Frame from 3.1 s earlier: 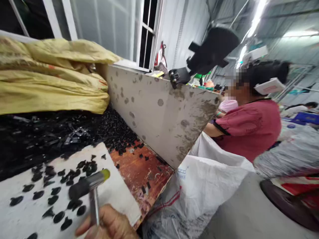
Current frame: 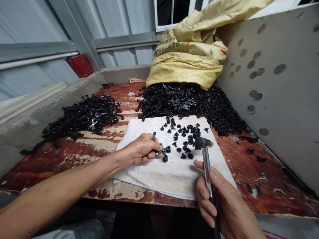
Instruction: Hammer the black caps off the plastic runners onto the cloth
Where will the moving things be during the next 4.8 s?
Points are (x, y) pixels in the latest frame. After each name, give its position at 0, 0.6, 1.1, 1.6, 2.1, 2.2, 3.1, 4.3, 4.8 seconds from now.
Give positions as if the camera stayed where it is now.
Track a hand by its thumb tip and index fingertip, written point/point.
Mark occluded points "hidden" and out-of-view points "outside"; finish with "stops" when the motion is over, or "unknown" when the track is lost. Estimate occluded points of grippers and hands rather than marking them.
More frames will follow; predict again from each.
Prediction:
small mallet with black and yellow head: (207, 169) (207, 170) (207, 169) (207, 169) (207, 169) (207, 169) (190, 156) (198, 151) (217, 162)
black plastic scissor-link runner: (159, 151) (157, 151) (158, 150) (158, 151) (158, 151) (158, 150) (159, 151) (157, 152) (170, 164)
left hand: (163, 149)/(158, 146) (162, 149)/(158, 147) (161, 148)/(157, 147) (161, 148)/(158, 146) (161, 148)/(157, 145) (161, 148)/(158, 146) (162, 149)/(158, 146) (158, 146)/(156, 148) (176, 155)/(170, 160)
right hand: (207, 167)/(195, 162) (207, 171)/(195, 164) (206, 170)/(194, 164) (206, 170)/(194, 165) (206, 170)/(193, 164) (206, 171)/(194, 164) (201, 176)/(188, 150) (203, 170)/(193, 147) (216, 166)/(212, 151)

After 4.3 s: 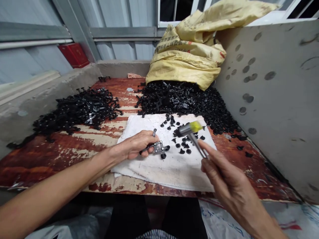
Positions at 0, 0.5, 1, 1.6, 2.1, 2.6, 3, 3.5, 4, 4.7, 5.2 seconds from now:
small mallet with black and yellow head: (198, 146) (213, 157) (214, 157) (215, 157) (215, 157) (207, 150) (213, 144) (201, 147) (201, 166) (209, 172) (202, 170)
black plastic scissor-link runner: (158, 147) (171, 158) (172, 158) (172, 157) (172, 157) (170, 158) (170, 158) (172, 158) (179, 186) (175, 179) (168, 167)
left hand: (159, 141)/(158, 144) (176, 150)/(171, 155) (177, 149)/(170, 156) (178, 148)/(171, 155) (178, 149)/(172, 155) (175, 148)/(168, 154) (176, 148)/(168, 154) (176, 149)/(168, 154) (185, 184)/(178, 195) (187, 166)/(176, 172) (175, 160)/(167, 163)
right hand: (202, 163)/(193, 142) (214, 160)/(209, 147) (216, 162)/(210, 147) (218, 161)/(210, 147) (217, 161)/(210, 147) (213, 166)/(205, 144) (215, 166)/(208, 140) (209, 161)/(197, 144) (193, 175)/(194, 180) (199, 175)/(195, 179) (202, 182)/(195, 176)

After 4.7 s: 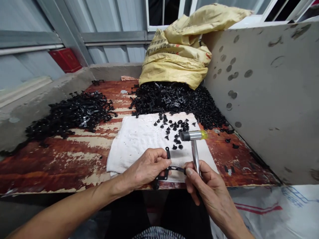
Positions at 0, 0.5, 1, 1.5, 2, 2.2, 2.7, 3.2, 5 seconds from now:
small mallet with black and yellow head: (196, 163) (192, 162) (204, 164) (206, 165) (205, 164) (205, 165) (205, 165) (201, 163) hidden
black plastic scissor-link runner: (166, 171) (160, 162) (166, 159) (166, 159) (166, 159) (166, 159) (166, 159) (165, 160) (91, 80)
left hand: (176, 159)/(167, 165) (166, 154)/(159, 158) (175, 157)/(166, 160) (178, 156)/(168, 160) (178, 156)/(168, 159) (178, 156)/(168, 159) (178, 157)/(166, 160) (176, 158)/(164, 161) (104, 91)/(102, 90)
right hand: (187, 165)/(186, 170) (192, 172)/(187, 168) (199, 165)/(195, 163) (201, 166)/(198, 167) (202, 167)/(196, 165) (202, 167)/(196, 166) (202, 167)/(197, 167) (201, 169)/(192, 162) unknown

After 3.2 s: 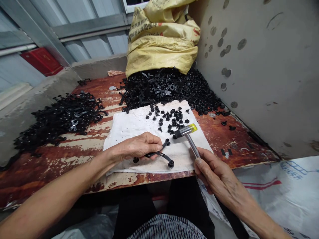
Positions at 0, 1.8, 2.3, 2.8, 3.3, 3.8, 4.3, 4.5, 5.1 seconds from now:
small mallet with black and yellow head: (195, 151) hidden hidden hidden (218, 148) (212, 149) (196, 149) (203, 144) (202, 143)
black plastic scissor-link runner: (157, 153) (67, 80) hidden hidden hidden hidden hidden hidden hidden
black plastic scissor-link runner: hidden hidden hidden (135, 119) (185, 154) (175, 150) (154, 150) (152, 134) (149, 133)
left hand: (168, 149)/(156, 155) (85, 91)/(83, 89) (128, 96)/(126, 95) (143, 117)/(144, 116) (175, 145)/(174, 140) (184, 159)/(176, 158) (162, 138)/(159, 145) (161, 126)/(161, 131) (156, 125)/(157, 129)

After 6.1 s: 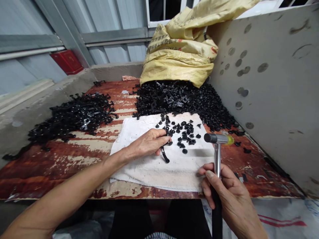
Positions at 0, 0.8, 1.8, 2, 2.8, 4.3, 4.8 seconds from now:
black plastic scissor-link runner: (162, 147) (176, 153) (180, 150) (183, 148) (162, 152) (163, 156) (161, 156)
left hand: (172, 138)/(170, 145) (188, 145)/(179, 153) (192, 143)/(187, 149) (195, 142)/(190, 147) (171, 144)/(166, 155) (176, 147)/(170, 156) (173, 147)/(167, 157)

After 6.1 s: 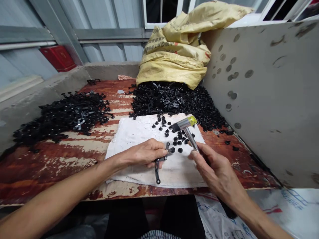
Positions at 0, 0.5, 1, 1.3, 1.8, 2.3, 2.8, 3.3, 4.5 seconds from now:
small mallet with black and yellow head: (194, 144) (203, 154) (195, 156) (211, 158) (213, 158) (213, 158) (210, 152) (226, 152) (208, 154)
black plastic scissor-link runner: (159, 159) (175, 164) (171, 161) (167, 149) (169, 149) (170, 149) (169, 149) (170, 149) (171, 155)
left hand: (170, 153)/(162, 163) (173, 155)/(168, 147) (178, 156)/(172, 155) (172, 146)/(170, 146) (174, 146)/(173, 146) (174, 146)/(172, 145) (174, 146)/(171, 143) (175, 146)/(172, 145) (177, 147)/(172, 151)
right hand: (190, 152)/(184, 148) (190, 156)/(193, 160) (186, 157)/(187, 160) (203, 156)/(201, 159) (205, 157)/(203, 159) (205, 157)/(203, 159) (214, 164)/(206, 146) (228, 171)/(228, 146) (211, 162)/(205, 148)

